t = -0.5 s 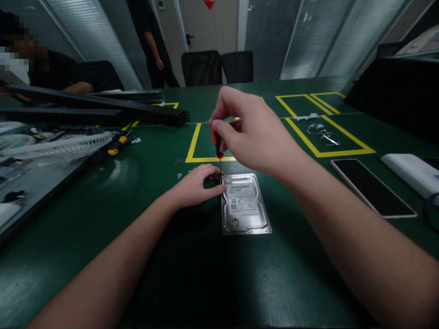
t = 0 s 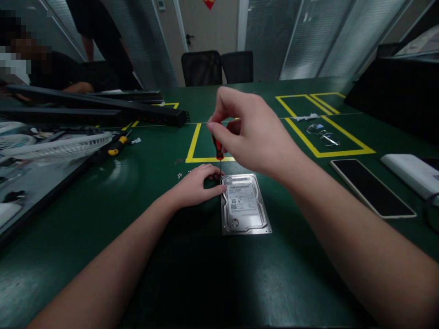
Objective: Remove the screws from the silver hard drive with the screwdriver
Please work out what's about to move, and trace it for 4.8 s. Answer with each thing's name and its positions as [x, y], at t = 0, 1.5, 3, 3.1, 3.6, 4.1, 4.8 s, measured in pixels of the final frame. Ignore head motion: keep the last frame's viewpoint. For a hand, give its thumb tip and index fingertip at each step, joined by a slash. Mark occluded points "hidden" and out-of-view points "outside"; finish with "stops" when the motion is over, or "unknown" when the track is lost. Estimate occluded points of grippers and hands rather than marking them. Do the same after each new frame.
right hand: [214, 124]/[218, 128] [213, 125]/[218, 128] [208, 128]/[216, 129] [211, 127]/[216, 129] [213, 128]/[214, 129] [217, 126]/[211, 129] [206, 135]/[214, 135]

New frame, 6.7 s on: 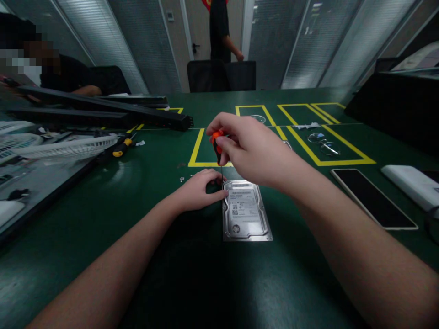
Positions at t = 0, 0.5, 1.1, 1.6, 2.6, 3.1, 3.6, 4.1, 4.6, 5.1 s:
right hand: [217, 139]/[208, 141] [214, 141]/[214, 140] [214, 135]/[208, 141] [214, 133]/[211, 137] [219, 132]/[207, 137] [214, 134]/[209, 137] [210, 137]/[211, 144] [218, 128]/[208, 135] [211, 134]/[212, 138] [209, 138]/[212, 145]

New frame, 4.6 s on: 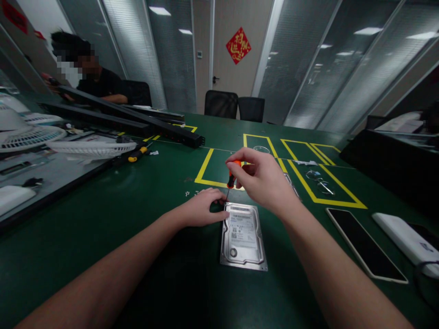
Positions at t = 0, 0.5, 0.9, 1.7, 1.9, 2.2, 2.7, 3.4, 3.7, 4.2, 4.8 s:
right hand: [229, 165]/[228, 167] [227, 168]/[228, 173] [236, 161]/[224, 167] [230, 163]/[227, 167] [229, 165]/[230, 170] [230, 164]/[232, 169] [239, 161]/[230, 163] [231, 164]/[231, 165] [229, 165]/[233, 169] [231, 164]/[235, 169] [235, 163]/[230, 165]

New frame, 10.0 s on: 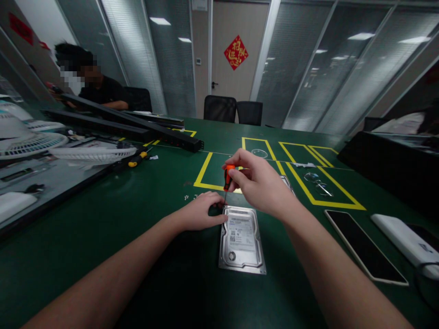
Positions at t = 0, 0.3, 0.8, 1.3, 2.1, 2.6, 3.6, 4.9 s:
right hand: [228, 170]/[228, 171] [227, 172]/[229, 171] [226, 174]/[233, 174] [226, 171]/[230, 170] [227, 174]/[232, 172] [226, 175]/[236, 175] [228, 168]/[230, 167] [224, 175]/[230, 174]

